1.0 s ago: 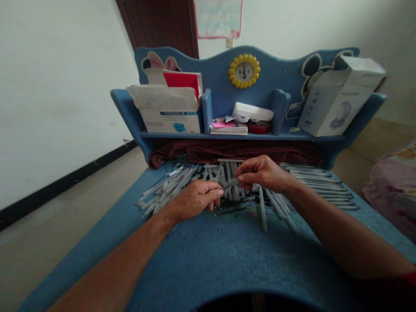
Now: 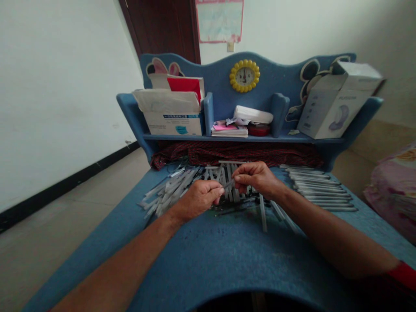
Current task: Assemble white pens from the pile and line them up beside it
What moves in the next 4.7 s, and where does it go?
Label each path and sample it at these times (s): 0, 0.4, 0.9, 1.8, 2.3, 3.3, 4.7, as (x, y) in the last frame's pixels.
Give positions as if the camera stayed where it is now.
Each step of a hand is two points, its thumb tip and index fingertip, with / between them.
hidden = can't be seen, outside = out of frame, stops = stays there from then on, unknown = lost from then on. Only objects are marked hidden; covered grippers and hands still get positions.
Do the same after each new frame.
white pen: (225, 186) (228, 174) (298, 140) hidden hidden hidden hidden
left hand: (223, 191)/(219, 203) (227, 184)/(226, 195) (218, 181)/(217, 178) (197, 193)/(198, 196) (197, 195)/(199, 199) (212, 196)/(212, 200) (214, 177)/(212, 181)
right hand: (233, 178)/(233, 178) (220, 176)/(221, 181) (299, 146)/(302, 146) (304, 170)/(301, 175) (259, 188)/(258, 187) (260, 202)/(255, 206) (251, 212)/(249, 212)

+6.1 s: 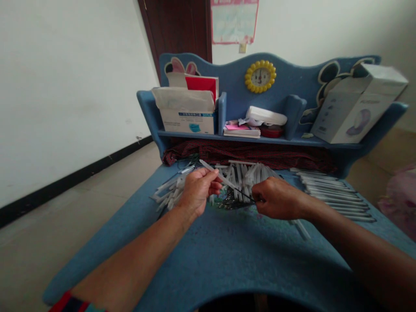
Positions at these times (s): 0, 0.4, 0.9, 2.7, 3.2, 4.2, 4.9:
white pen with black end: (219, 176) (216, 173) (188, 153) (215, 167) (227, 179) stops
thin dark ink refill: (244, 195) (230, 176) hidden hidden hidden hidden hidden
small black pen end piece: hidden hidden hidden (261, 195) (262, 194) (250, 201) (249, 199)
left hand: (220, 172)/(219, 177) (216, 171)/(217, 172) (185, 155)/(189, 152) (211, 166)/(214, 168) (226, 178)/(228, 179) (231, 181)/(232, 185) (234, 181)/(232, 185)
right hand: (261, 203)/(261, 206) (243, 177)/(244, 181) (226, 200)/(230, 202) (267, 200)/(264, 202) (265, 195)/(261, 192) (251, 201)/(254, 197) (249, 201)/(252, 196)

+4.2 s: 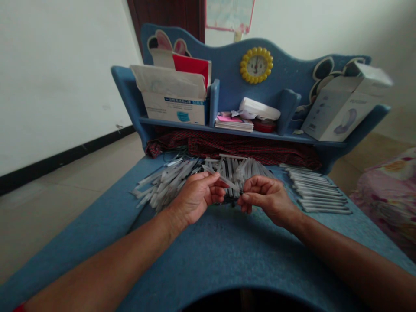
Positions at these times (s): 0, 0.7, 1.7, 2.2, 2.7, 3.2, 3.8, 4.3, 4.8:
right hand: (242, 198)/(245, 193) (240, 198)/(243, 192) (239, 192)/(240, 198) (240, 190)/(240, 204) (240, 191)/(243, 200) (241, 188)/(241, 200) (239, 194)/(243, 196) (239, 192)/(243, 198) (240, 192)/(244, 200)

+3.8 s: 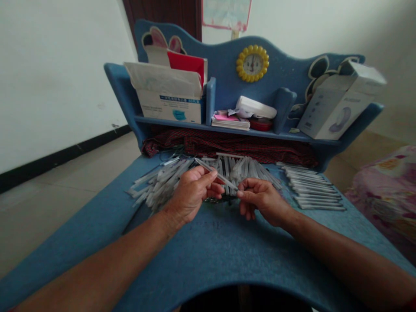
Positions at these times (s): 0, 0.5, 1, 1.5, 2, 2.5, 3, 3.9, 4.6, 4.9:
white pen with black end: (217, 175) (217, 174) (216, 173) (218, 173) (220, 174) (218, 171) (224, 187) (236, 222) (235, 219) (234, 219)
small black pen end piece: hidden hidden hidden (241, 192) (241, 191) (240, 189) (233, 215) (240, 237) (242, 242) (241, 243)
left hand: (219, 173)/(218, 176) (221, 174)/(218, 176) (220, 173)/(217, 175) (223, 174)/(220, 172) (222, 174)/(221, 172) (221, 173)/(220, 173) (230, 180)/(225, 187) (215, 178)/(211, 188) (190, 195)/(200, 197) (194, 191)/(197, 196)
right hand: (235, 193)/(239, 195) (235, 190)/(239, 197) (236, 190)/(240, 199) (242, 190)/(241, 201) (243, 189)/(241, 202) (241, 186)/(237, 201) (238, 203)/(227, 196) (239, 224)/(229, 217) (239, 229)/(231, 227) (239, 229)/(233, 228)

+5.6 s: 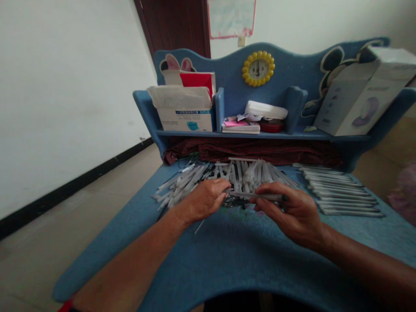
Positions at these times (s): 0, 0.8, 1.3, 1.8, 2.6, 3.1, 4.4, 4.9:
white pen with black end: (257, 197) (263, 182) (264, 184) (260, 193) (252, 190) (258, 188) hidden hidden
small black pen end piece: (285, 198) (292, 171) (290, 173) (267, 177) (253, 174) (262, 172) hidden hidden
thin ink refill with clear end: (202, 224) (165, 221) stops
left hand: (226, 194)/(231, 193) (238, 196)/(241, 196) (239, 199)/(242, 202) (252, 217)/(247, 222) (251, 217)/(253, 218) (252, 213)/(247, 218) (247, 195)/(242, 200) (226, 177)/(222, 182)
right hand: (259, 202)/(257, 197) (269, 179)/(267, 178) (268, 181)/(266, 181) (256, 195)/(260, 202) (249, 191)/(255, 198) (254, 189)/(255, 194) (309, 169)/(300, 170) (335, 178)/(330, 179)

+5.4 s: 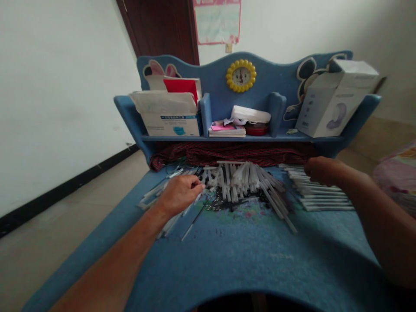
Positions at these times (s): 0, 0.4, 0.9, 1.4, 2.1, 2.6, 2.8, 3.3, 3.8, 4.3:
thin ink refill with clear end: (193, 223) (193, 223) (193, 223) (194, 228) (196, 227) (210, 234) (212, 233) (212, 232) (219, 233) (224, 227)
translucent white pen barrel: hidden hidden hidden (275, 195) (261, 164) (252, 170) (251, 172) (252, 173) (247, 176) (244, 182)
left hand: (204, 186)/(201, 192) (208, 201)/(202, 208) (202, 213)/(197, 216) (196, 216)/(195, 221) (202, 214)/(199, 221) (218, 220)/(216, 228) (219, 220)/(218, 228) (220, 220)/(217, 226) (225, 222)/(223, 227) (233, 215)/(228, 218)

